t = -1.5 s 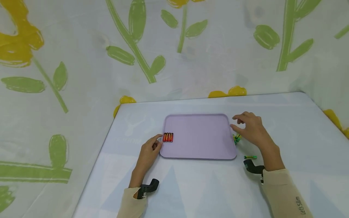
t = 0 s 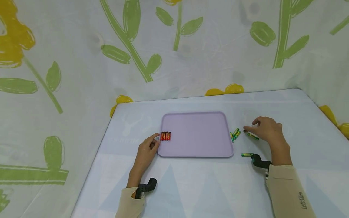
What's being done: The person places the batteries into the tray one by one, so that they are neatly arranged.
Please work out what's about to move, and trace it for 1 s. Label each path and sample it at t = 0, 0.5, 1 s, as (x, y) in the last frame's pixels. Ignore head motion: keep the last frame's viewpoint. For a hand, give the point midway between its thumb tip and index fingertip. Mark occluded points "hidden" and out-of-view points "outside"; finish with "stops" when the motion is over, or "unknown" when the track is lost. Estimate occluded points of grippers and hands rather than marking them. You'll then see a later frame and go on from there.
red and black battery: hidden (252, 130) (246, 122)
right hand: (248, 127) (252, 134) (244, 125)

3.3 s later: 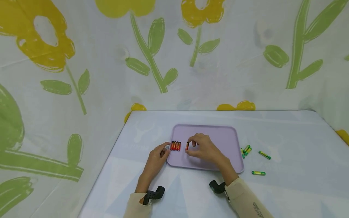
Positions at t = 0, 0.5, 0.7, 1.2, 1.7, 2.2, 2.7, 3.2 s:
right hand: (187, 149) (183, 149) (183, 149) (181, 149) (182, 147) (195, 143) (208, 141) (210, 139)

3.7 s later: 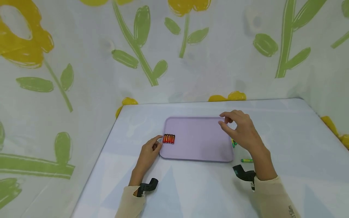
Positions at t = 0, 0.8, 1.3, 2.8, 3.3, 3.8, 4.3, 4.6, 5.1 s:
green and yellow battery: hidden hidden (238, 140) (238, 140) (238, 139) (233, 132) (210, 134) (198, 135) (185, 137)
right hand: (220, 123) (234, 132) (238, 130) (237, 142) (238, 143) (233, 136) (210, 138) (198, 138) (185, 140)

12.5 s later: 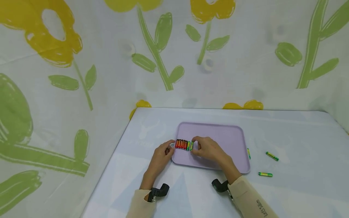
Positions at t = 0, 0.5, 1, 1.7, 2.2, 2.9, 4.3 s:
green and yellow battery: (249, 153) (249, 153) (249, 153) (249, 153) (249, 153) (251, 150) (212, 142)
right hand: (190, 148) (190, 148) (201, 141) (238, 139) (249, 153) (250, 153) (211, 144)

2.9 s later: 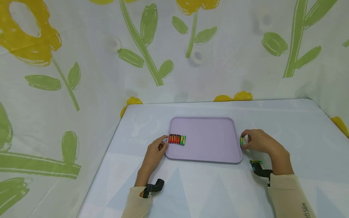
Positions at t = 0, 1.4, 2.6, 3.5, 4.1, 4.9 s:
green and yellow battery: (242, 141) (204, 135) (187, 140) stops
right hand: (241, 144) (203, 138) (187, 142) (198, 134) (223, 134) (250, 151)

